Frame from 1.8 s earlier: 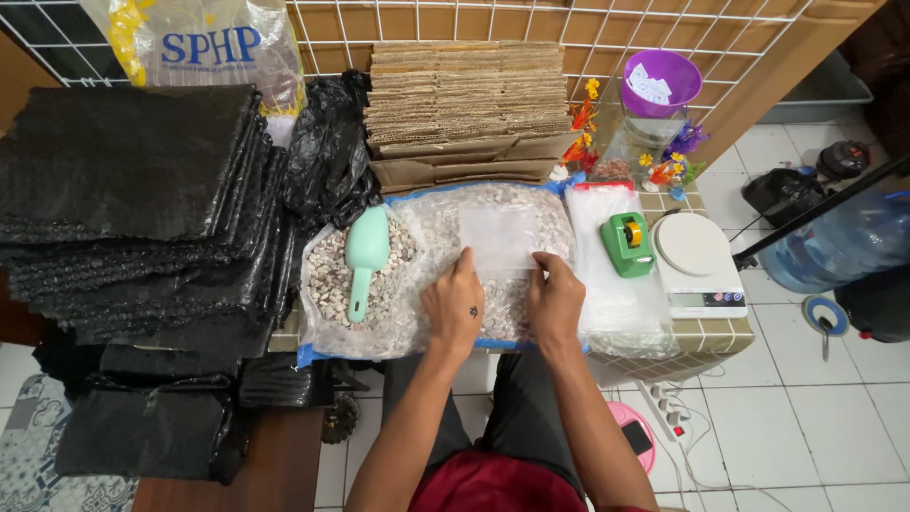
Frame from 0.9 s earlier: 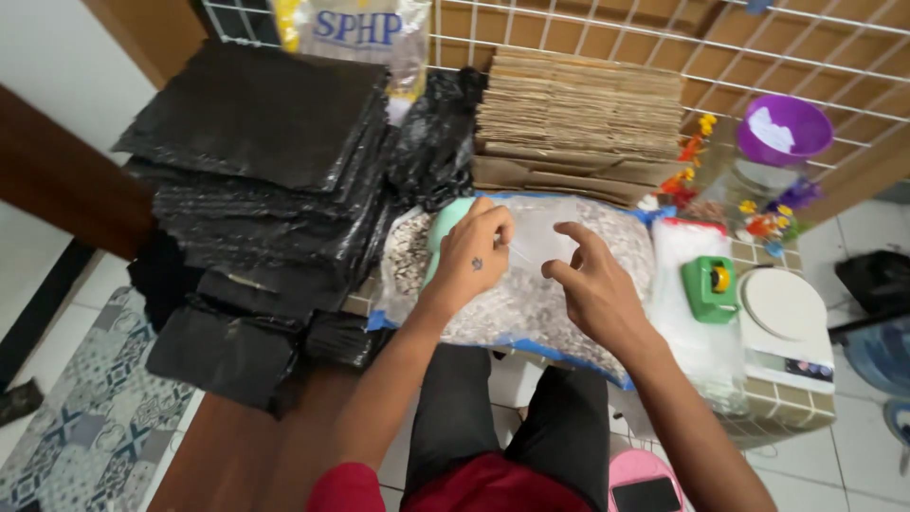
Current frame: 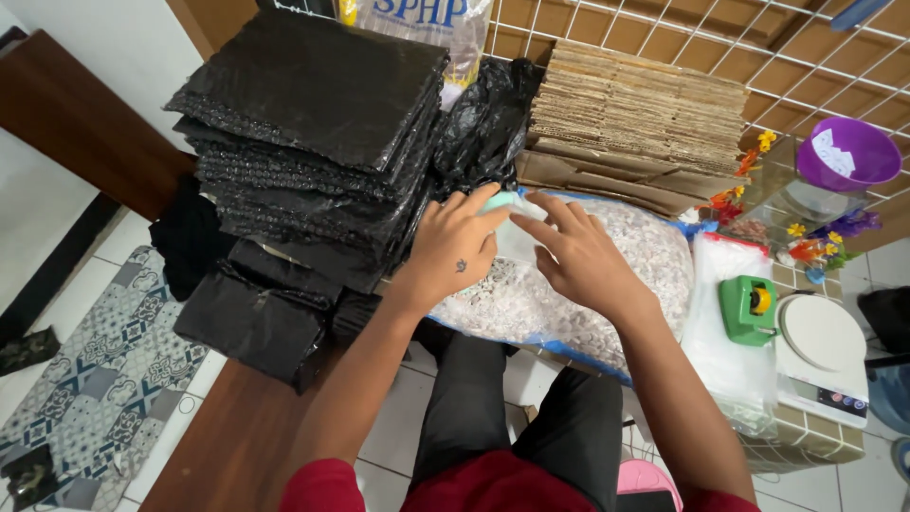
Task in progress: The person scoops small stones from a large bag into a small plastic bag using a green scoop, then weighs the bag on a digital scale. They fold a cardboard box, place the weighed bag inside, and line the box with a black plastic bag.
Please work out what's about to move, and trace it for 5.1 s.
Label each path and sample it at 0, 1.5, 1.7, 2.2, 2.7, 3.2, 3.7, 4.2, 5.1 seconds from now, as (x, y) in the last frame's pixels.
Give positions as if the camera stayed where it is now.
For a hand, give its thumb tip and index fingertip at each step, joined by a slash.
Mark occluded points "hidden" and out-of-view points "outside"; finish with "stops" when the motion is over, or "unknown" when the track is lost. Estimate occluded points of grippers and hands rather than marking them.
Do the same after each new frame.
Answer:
small clear plastic bag: (515, 232) (471, 187) (476, 185) (478, 193) (481, 200) (477, 199) (474, 199) (481, 203) (492, 219)
mint green plastic scoop: (499, 203) (510, 222) (469, 250) (478, 267) (470, 281) (474, 278) (495, 263) (543, 265) (529, 212)
left hand: (488, 240)/(510, 216) (432, 194)/(451, 167) (437, 192)/(456, 164) (444, 199)/(460, 175) (449, 212)/(459, 187) (445, 212)/(458, 186) (444, 216)/(456, 190) (450, 214)/(465, 197) (476, 223)/(491, 200)
right hand: (542, 251)/(515, 224) (519, 209)/(537, 203) (476, 226)/(495, 231) (480, 275)/(495, 261) (458, 301)/(473, 287) (458, 307)/(468, 295) (491, 288)/(495, 263) (555, 288)/(562, 273) (532, 233)/(535, 206)

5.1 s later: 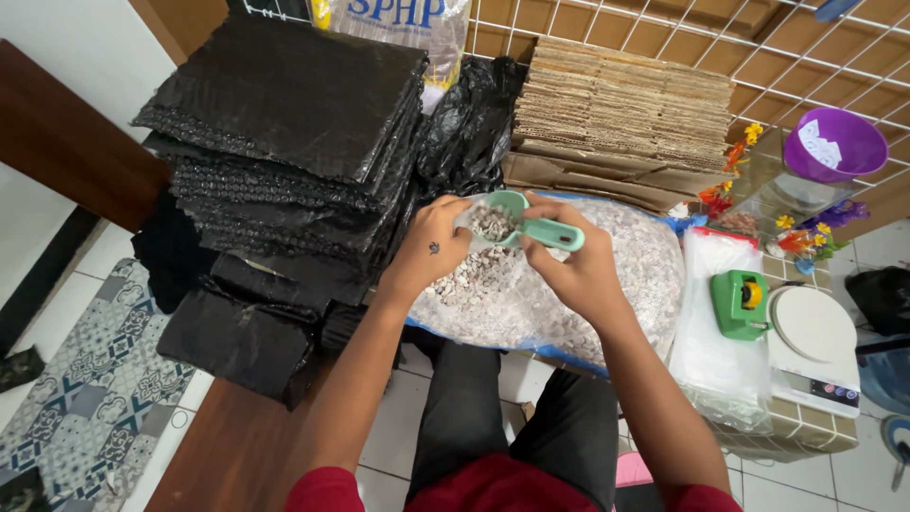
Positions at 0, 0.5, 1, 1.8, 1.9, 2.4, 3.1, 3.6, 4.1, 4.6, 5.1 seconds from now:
small clear plastic bag: (481, 225) (474, 221) (475, 220) (474, 211) (474, 209) (475, 210) (472, 213) stops
mint green plastic scoop: (518, 222) (512, 220) (516, 217) (509, 257) (495, 266) (511, 254) (557, 219) (508, 211) (522, 239) (516, 237) (530, 229)
left hand: (465, 230)/(479, 205) (456, 221)/(469, 194) (459, 222)/(472, 196) (446, 217)/(458, 190) (446, 214)/(458, 188) (450, 213)/(460, 187) (448, 217)/(463, 191) (456, 215)/(468, 190) (439, 214)/(451, 186) stops
right hand: (522, 241)/(524, 214) (520, 243)/(515, 213) (527, 243)/(512, 225) (505, 273)/(508, 245) (490, 276)/(493, 252) (520, 270)/(524, 251) (584, 230)/(588, 205) (513, 237)/(501, 212) (522, 261)/(514, 237) (520, 251)/(513, 225) (542, 230)/(542, 213)

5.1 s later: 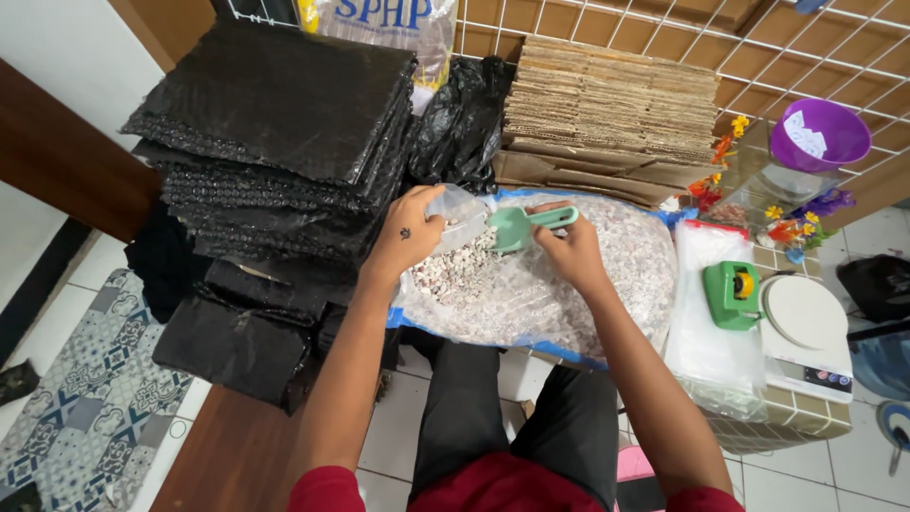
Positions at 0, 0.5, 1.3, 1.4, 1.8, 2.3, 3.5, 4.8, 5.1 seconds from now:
mint green plastic scoop: (523, 226) (512, 231) (548, 214) (548, 204) (515, 189) (526, 224) (523, 265) (528, 217) (502, 246)
right hand: (536, 227)/(535, 210) (520, 249)/(516, 225) (581, 216)/(582, 207) (581, 207)/(582, 192) (538, 190)/(541, 165) (531, 214)/(546, 194) (546, 281)/(555, 276) (534, 217)/(551, 200) (492, 259)/(502, 238)

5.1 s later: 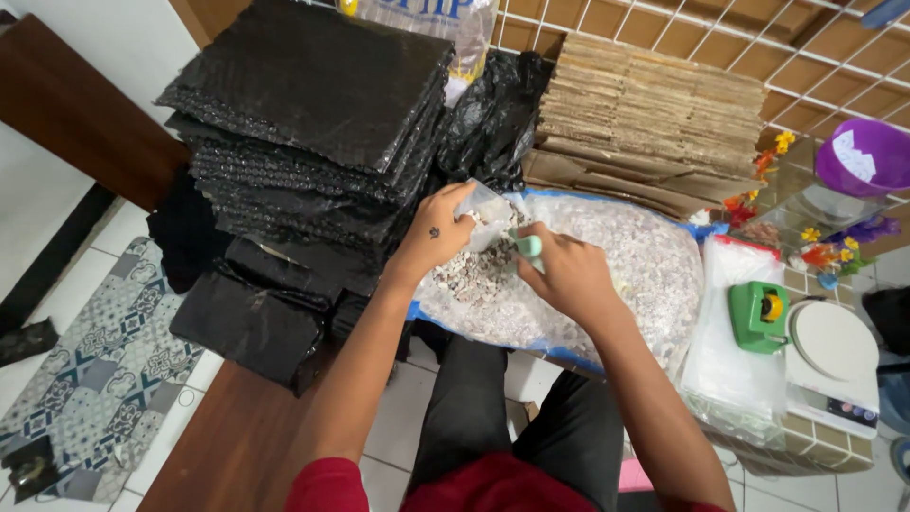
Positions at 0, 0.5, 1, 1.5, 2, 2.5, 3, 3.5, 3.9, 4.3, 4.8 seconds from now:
small clear plastic bag: (489, 218) (492, 218) (483, 216) (486, 216) (483, 218) (489, 216) (492, 211) (486, 216) (487, 218) (494, 209) (521, 204)
mint green plastic scoop: (526, 246) (531, 251) (557, 243) (582, 206) (516, 212) (542, 241) (537, 247) (583, 233) (552, 212) (571, 217) (498, 254)
left hand: (466, 221)/(478, 185) (473, 219)/(483, 185) (464, 223)/(476, 186) (468, 223)/(478, 187) (476, 221)/(484, 187) (460, 220)/(480, 187) (466, 217)/(481, 182) (460, 218)/(476, 185) (469, 220)/(485, 189) (464, 214)/(485, 180) (486, 204)/(520, 165)
right hand: (515, 259)/(526, 238) (532, 258)/(548, 244) (586, 253)/(591, 247) (625, 216)/(627, 207) (520, 235)/(516, 211) (552, 248)/(563, 230) (559, 249)/(565, 238) (622, 242)/(624, 232) (571, 222)/(582, 199) (573, 238)/(579, 217) (531, 270)/(521, 242)

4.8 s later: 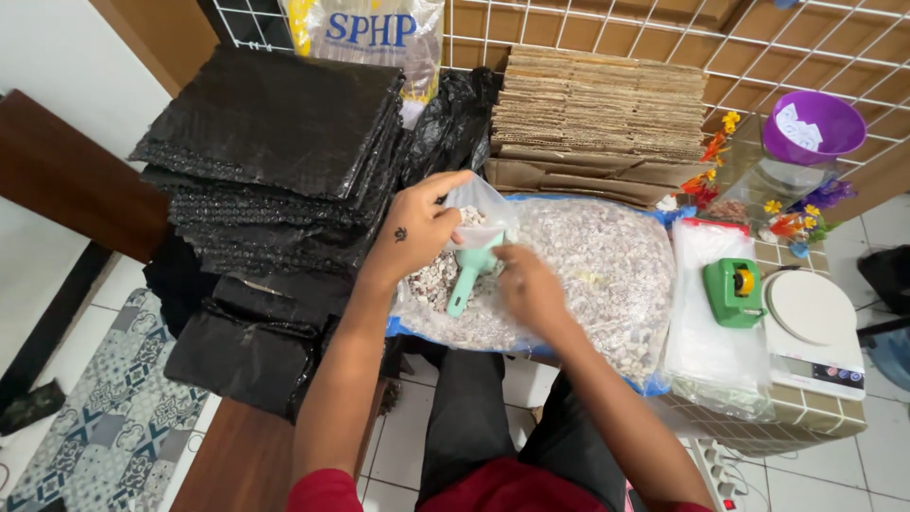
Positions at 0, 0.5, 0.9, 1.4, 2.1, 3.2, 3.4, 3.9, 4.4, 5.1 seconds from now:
small clear plastic bag: (479, 212) (576, 250) (616, 268) (674, 285) (734, 312) (835, 352) (841, 352) (861, 312) (840, 314) (842, 317)
left hand: (447, 216)/(474, 176) (534, 246)/(570, 249) (578, 248)/(611, 250) (657, 267)/(690, 269) (714, 286)/(752, 287) (830, 323)/(860, 333) (835, 328)/(848, 335) (844, 292)/(871, 295) (859, 292)/(864, 291) (853, 294)/(862, 296)
right hand: (506, 275)/(493, 249) (610, 232)/(610, 203) (653, 257)/(654, 230) (781, 292)/(770, 275) (841, 394)/(819, 378) (895, 373)/(870, 374) (900, 360)/(871, 356) outside/(889, 311) (882, 306)/(863, 298) (879, 314)/(862, 302)

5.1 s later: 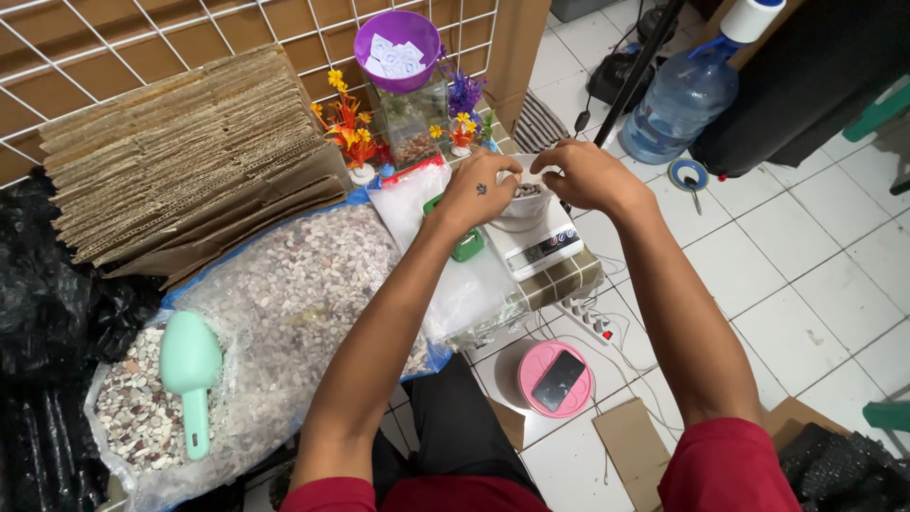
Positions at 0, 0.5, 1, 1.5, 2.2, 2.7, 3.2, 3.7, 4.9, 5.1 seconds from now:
mint green plastic scoop: (191, 370) (191, 370) (199, 351) (157, 366) (357, 238) (581, 149) (533, 167) (569, 149) (563, 160) (581, 160)
left hand: (513, 177)/(522, 172) (446, 205)/(449, 188) (203, 345)/(179, 342) (171, 373)/(136, 372) (381, 276)/(277, 231) (498, 234)/(475, 164) (492, 215)/(494, 182) (498, 207)/(490, 176) (495, 210)/(491, 174) (491, 202)/(492, 160)
right hand: (544, 176)/(532, 172) (533, 164)/(534, 159) (398, 270)/(396, 261) (356, 299)/(349, 289) (437, 245)/(406, 226) (598, 146)/(612, 126) (523, 164)/(547, 171) (597, 138)/(596, 134) (591, 151)/(593, 147) (616, 153)/(614, 149)

